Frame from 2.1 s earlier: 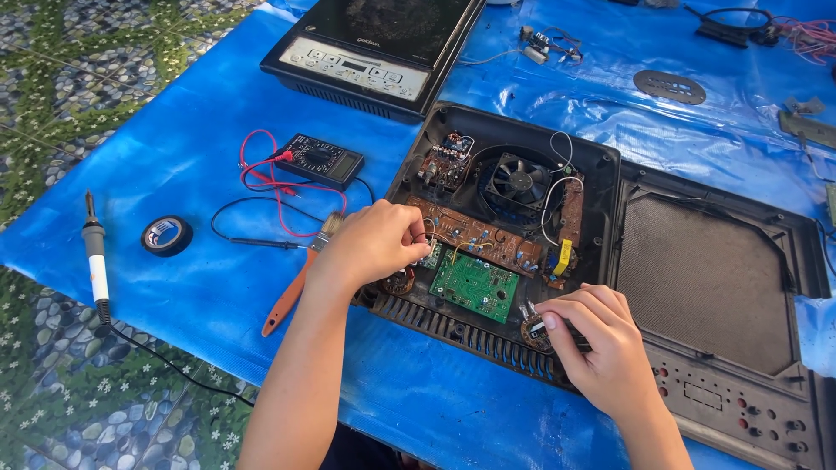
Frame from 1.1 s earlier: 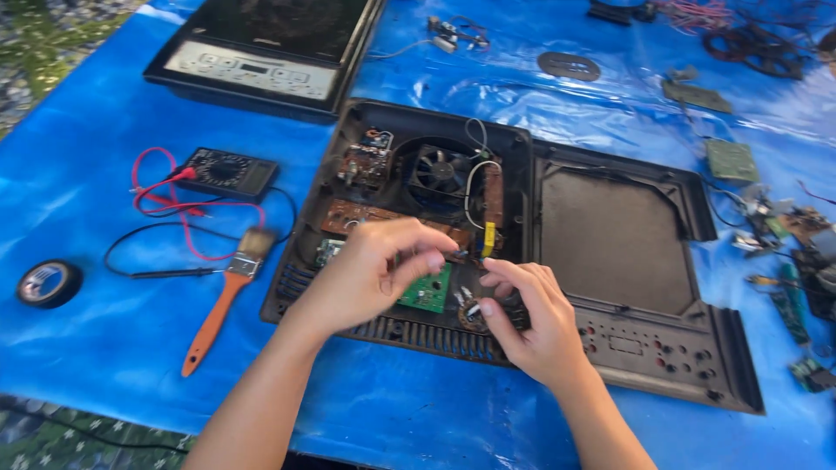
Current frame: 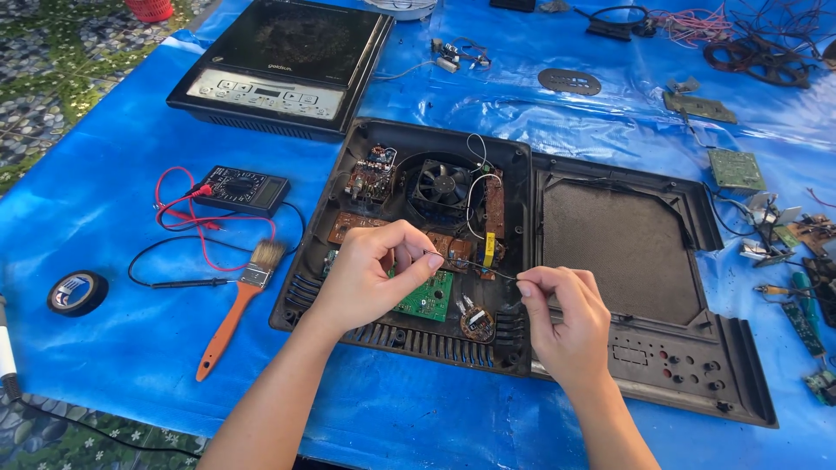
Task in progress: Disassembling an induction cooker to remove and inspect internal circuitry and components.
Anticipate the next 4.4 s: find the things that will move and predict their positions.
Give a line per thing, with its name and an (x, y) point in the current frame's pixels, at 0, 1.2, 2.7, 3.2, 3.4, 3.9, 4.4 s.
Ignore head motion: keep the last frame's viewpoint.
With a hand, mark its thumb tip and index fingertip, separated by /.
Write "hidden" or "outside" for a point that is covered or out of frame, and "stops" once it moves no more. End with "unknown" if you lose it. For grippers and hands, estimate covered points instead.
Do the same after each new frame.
short thin black wire: (473, 266) (533, 303) (551, 351) (532, 371) (527, 372) (523, 376) (521, 388)
left hand: (437, 256)/(434, 261) (486, 316)/(481, 324) (495, 320)/(497, 312) (487, 320)/(490, 321) (484, 316)/(487, 317) (472, 319)/(468, 323) (475, 330)/(468, 332)
right hand: (526, 281)/(523, 283) (500, 322)/(491, 318) (515, 324)/(521, 322) (509, 327)/(517, 323) (507, 326)/(516, 324) (495, 332)/(503, 332) (480, 342)/(480, 341)

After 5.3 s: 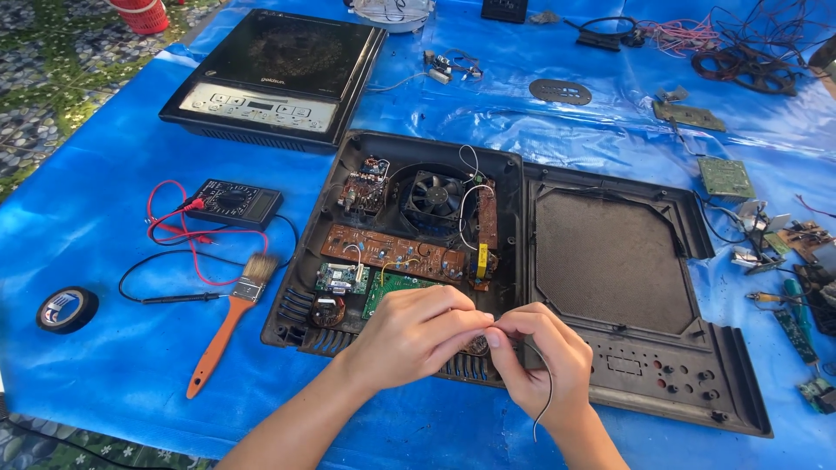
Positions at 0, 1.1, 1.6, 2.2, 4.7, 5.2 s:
short thin black wire: (549, 376) (559, 356) (534, 334) (522, 318) hidden (558, 345)
left hand: (483, 329)/(489, 321) (484, 334)/(484, 336) stops
right hand: (492, 329)/(496, 334) (516, 330)/(502, 333) (506, 327)/(500, 337) (505, 327)/(500, 338) (515, 315)/(505, 318) (517, 317)/(499, 317)

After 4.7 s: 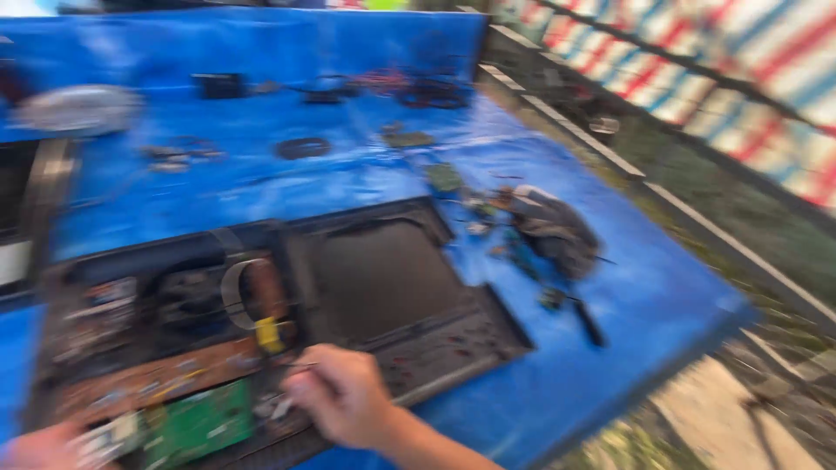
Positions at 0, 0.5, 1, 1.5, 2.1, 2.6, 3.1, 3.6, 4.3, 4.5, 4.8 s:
short thin black wire: hidden (340, 385) (331, 395) (328, 398) (346, 384) (340, 390) (316, 374) (292, 358) (267, 346) (318, 336) (329, 359)
right hand: (293, 380)/(292, 386) (294, 381)/(283, 388) (289, 390)/(282, 395) (287, 392)/(281, 395) (302, 377)/(296, 380) (305, 370)/(302, 368) (306, 364)/(306, 366) (319, 356)/(314, 348) (304, 353)/(298, 340) (297, 366)/(294, 333) (280, 389)/(275, 394)

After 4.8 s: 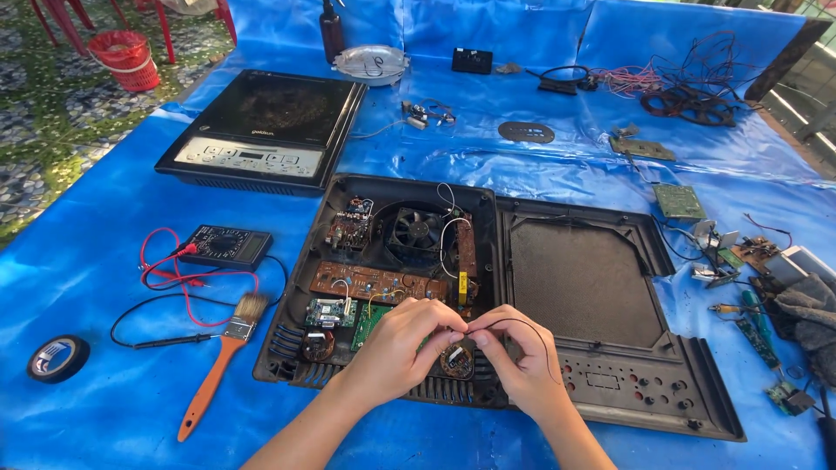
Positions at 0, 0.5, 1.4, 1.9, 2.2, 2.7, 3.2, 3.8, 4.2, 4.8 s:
short thin black wire: (530, 326) (529, 324) (532, 328) (526, 343) (538, 338) (536, 325) (524, 340) hidden hidden hidden
left hand: (457, 334)/(462, 331) (461, 335)/(453, 330) (462, 331)/(456, 327) (462, 334)/(459, 331) (464, 339)/(461, 334) (463, 347)/(468, 339) (463, 339)/(457, 341) (281, 233)/(303, 238) (235, 317)/(227, 324) (340, 337)/(307, 331)
right hand: (477, 332)/(470, 334) (479, 332)/(468, 329) (477, 330)/(473, 327) (474, 332)/(470, 327) (480, 332)/(476, 326) (482, 334)/(482, 330) (471, 341)/(479, 340) (471, 336)/(465, 315) (480, 334)/(473, 322) (489, 328)/(480, 321)

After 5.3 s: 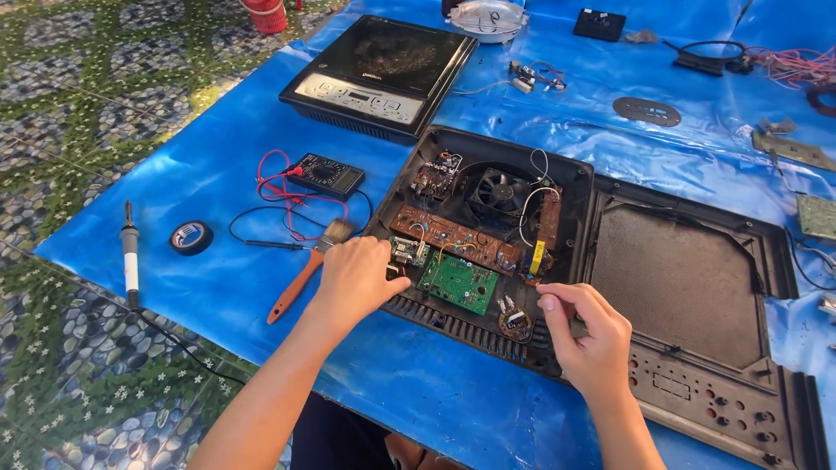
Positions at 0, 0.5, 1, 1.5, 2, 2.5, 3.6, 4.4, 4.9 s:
copper toroidal coil with white stripe: (393, 273) (482, 288) (554, 269) (557, 274) stops
left hand: (408, 279)/(376, 268) (485, 310)/(492, 278) (546, 286)/(551, 252) (542, 284)/(560, 250) (542, 285)/(566, 260) (542, 282)/(566, 260) (542, 281)/(565, 257) (546, 294)/(554, 257) (547, 295)/(560, 265)
right hand: (549, 299)/(540, 294) (549, 304)/(545, 281) (563, 294)/(577, 258) (561, 299)/(578, 273) (555, 303)/(567, 293) (573, 299)/(571, 291) (582, 289)/(574, 289) (578, 287)/(564, 283) (572, 290)/(564, 285)

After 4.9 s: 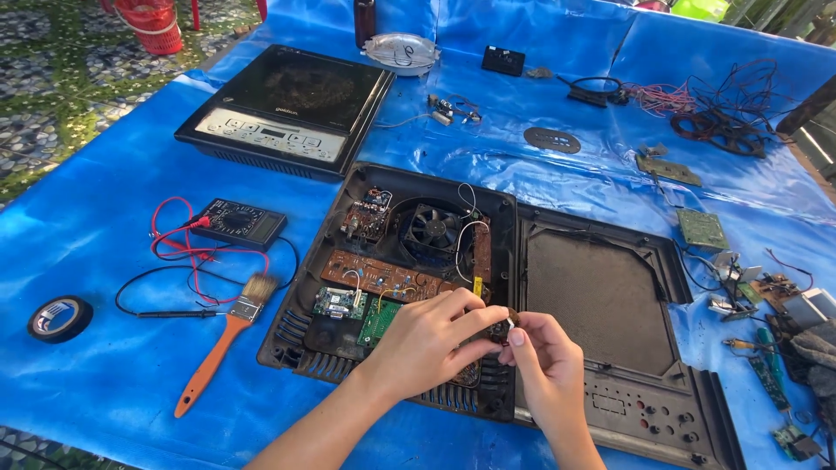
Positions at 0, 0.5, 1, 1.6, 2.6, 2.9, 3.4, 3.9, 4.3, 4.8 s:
right hand: (515, 333)/(506, 326) (511, 336)/(505, 331) (511, 334)/(504, 330) (500, 355)/(501, 316) (513, 348)/(498, 350) (519, 345)/(500, 356) (513, 354)/(495, 352) (518, 348)/(500, 361) (514, 350)/(495, 350) (516, 349)/(498, 353)

